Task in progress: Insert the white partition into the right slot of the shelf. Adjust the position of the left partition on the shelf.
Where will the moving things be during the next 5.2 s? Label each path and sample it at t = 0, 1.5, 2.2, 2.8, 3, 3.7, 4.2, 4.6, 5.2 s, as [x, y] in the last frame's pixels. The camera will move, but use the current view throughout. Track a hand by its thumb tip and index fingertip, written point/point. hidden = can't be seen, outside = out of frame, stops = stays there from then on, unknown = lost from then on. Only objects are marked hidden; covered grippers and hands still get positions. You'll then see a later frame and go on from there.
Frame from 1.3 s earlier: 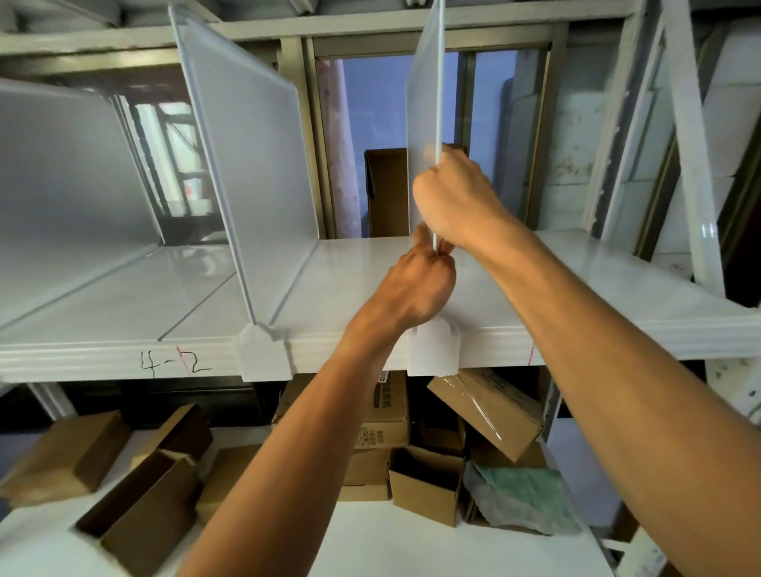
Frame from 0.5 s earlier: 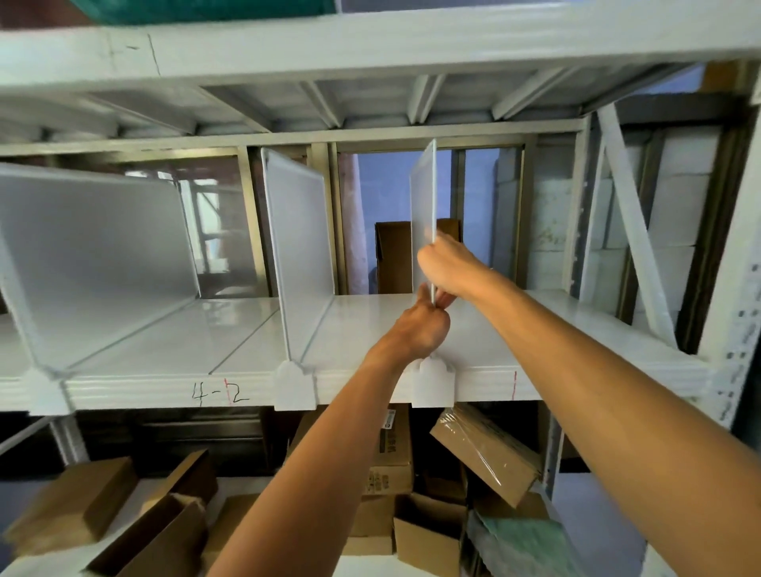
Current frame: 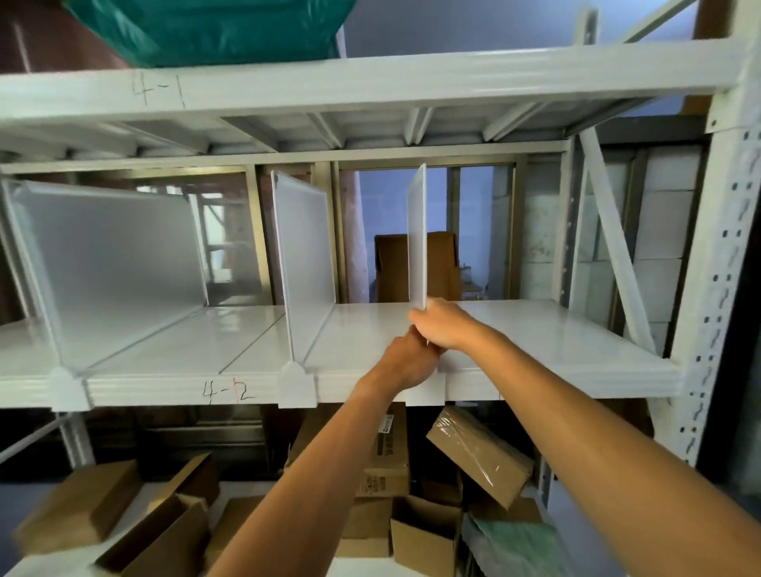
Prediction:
white translucent partition panel: [419, 244] hidden hidden [399, 267] stops
white translucent partition panel: [117, 268] [117, 268] [117, 268] [123, 261] [122, 262] [113, 260] [86, 263] [80, 261] [51, 259]
left hand: [439, 343]/[432, 338] outside outside/[2, 333] [52, 302]/[44, 235] [52, 300]/[48, 231] [37, 290]/[21, 220] [8, 288]/outside [6, 291]/outside outside
right hand: [413, 311]/[420, 326] [78, 422]/[96, 387] [73, 427]/[90, 377] [69, 420]/[92, 373] [64, 421]/[89, 374] [71, 417]/[97, 369] [43, 415]/[75, 365] [49, 415]/[73, 370] [33, 416]/[53, 371]

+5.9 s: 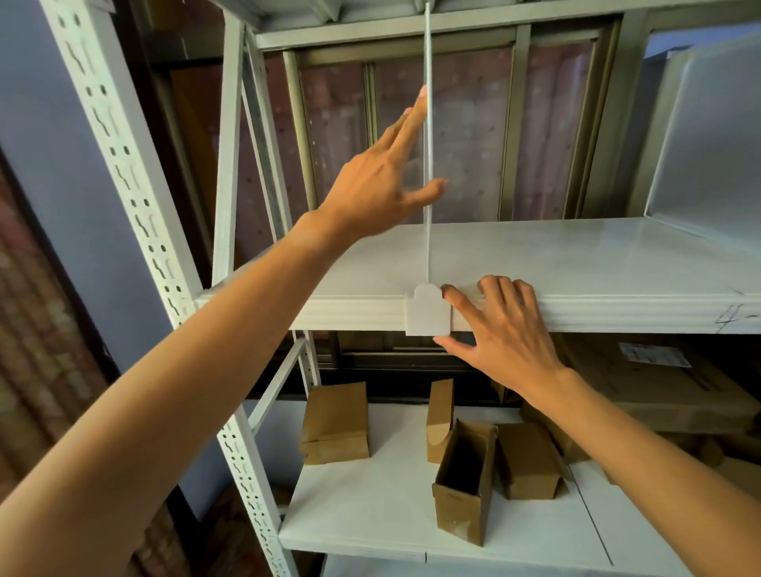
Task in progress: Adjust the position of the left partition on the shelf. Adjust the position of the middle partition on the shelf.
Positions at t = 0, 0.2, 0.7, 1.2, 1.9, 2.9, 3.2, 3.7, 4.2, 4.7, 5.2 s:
left hand: [447, 178]/[424, 91] [433, 242]/[411, 190] [408, 332]/[397, 291] [414, 330]/[405, 282] [427, 327]/[409, 280] [459, 367]/[451, 329] [599, 371]/[585, 329] [758, 335]/[741, 278] [660, 329]/[659, 283] outside outside
right hand: [443, 337]/[457, 286] [432, 337]/[453, 288] [435, 334]/[448, 283] [446, 334]/[456, 283] [440, 333]/[454, 284] [560, 368]/[549, 335] outside/[757, 360] outside outside outside outside

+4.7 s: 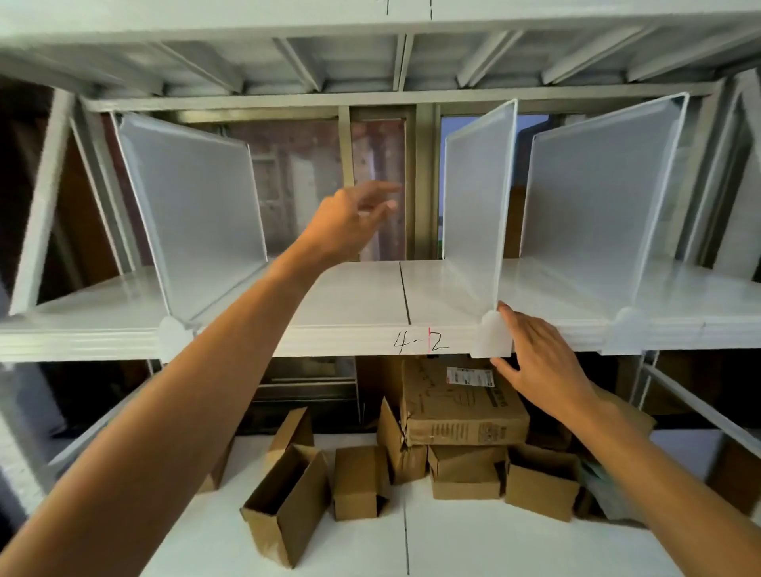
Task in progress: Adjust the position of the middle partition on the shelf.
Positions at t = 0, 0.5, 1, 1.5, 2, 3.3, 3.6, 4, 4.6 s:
white translucent partition panel: [478, 205] [478, 205] [462, 195] [453, 197] [450, 194] [417, 199] [410, 203] [415, 197] [416, 204]
left hand: [394, 206]/[399, 190] [499, 172]/[462, 107] [509, 208]/[485, 127] [490, 209]/[479, 127] [485, 208]/[471, 121] [441, 207]/[420, 128] [434, 210]/[412, 135] [418, 347]/[396, 314] [419, 353]/[403, 312]
right hand: [490, 367]/[503, 304] [494, 366]/[501, 313] [488, 357]/[496, 309] [493, 359]/[493, 312] [485, 356]/[493, 311] [456, 351]/[457, 305] [449, 351]/[460, 307] [447, 358]/[454, 307] [439, 357]/[446, 317]

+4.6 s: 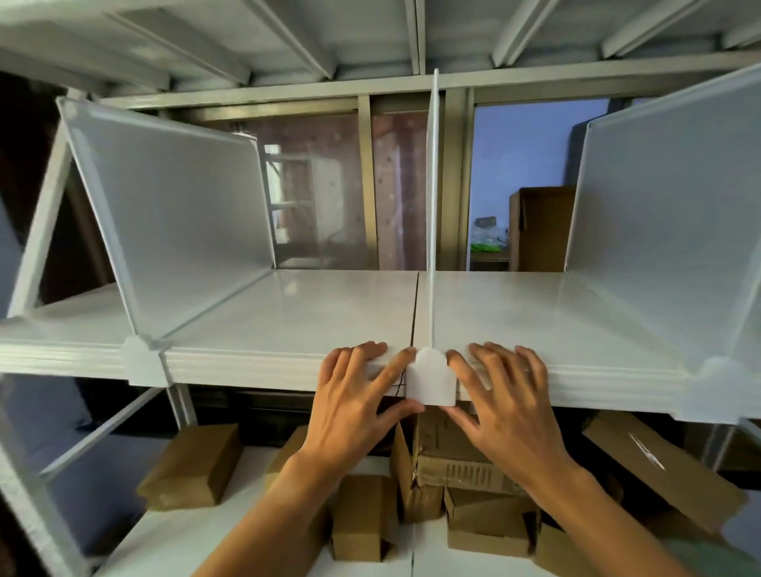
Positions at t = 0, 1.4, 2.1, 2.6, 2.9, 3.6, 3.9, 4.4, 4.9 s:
white translucent partition panel: [672, 214] [672, 214] [672, 214] [680, 207] [671, 203] [660, 207] [656, 208] [691, 198] [717, 197]
left hand: [421, 399]/[404, 344] [432, 423]/[417, 370] [684, 428]/[665, 349] [701, 421]/[674, 358] [681, 420]/[658, 363] [677, 426]/[671, 361] [673, 421]/[663, 358] [712, 420]/[697, 356] [746, 424]/[725, 357]
right hand: [448, 403]/[460, 353] [459, 394]/[456, 346] [740, 408]/[730, 397] [742, 433]/[737, 357] [710, 433]/[721, 354] outside/[741, 141] outside/[746, 150] outside outside

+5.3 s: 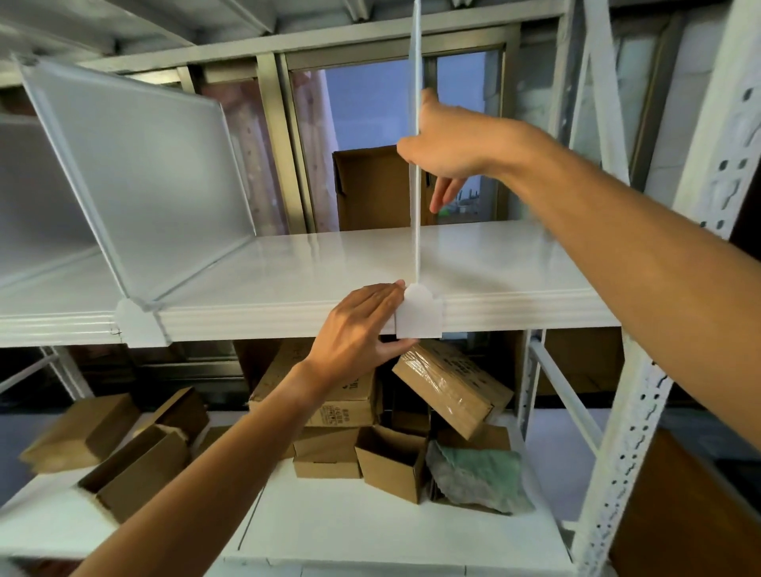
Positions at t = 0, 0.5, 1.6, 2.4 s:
white translucent partition panel: [416, 143] [432, 146] [431, 149] [432, 158]
left hand: [412, 338]/[396, 287] [427, 339]/[411, 285] [423, 339]/[414, 290] [431, 341]/[424, 296]
right hand: [405, 146]/[413, 96] [426, 142]/[430, 104] [442, 341]/[447, 281] [432, 343]/[455, 289]

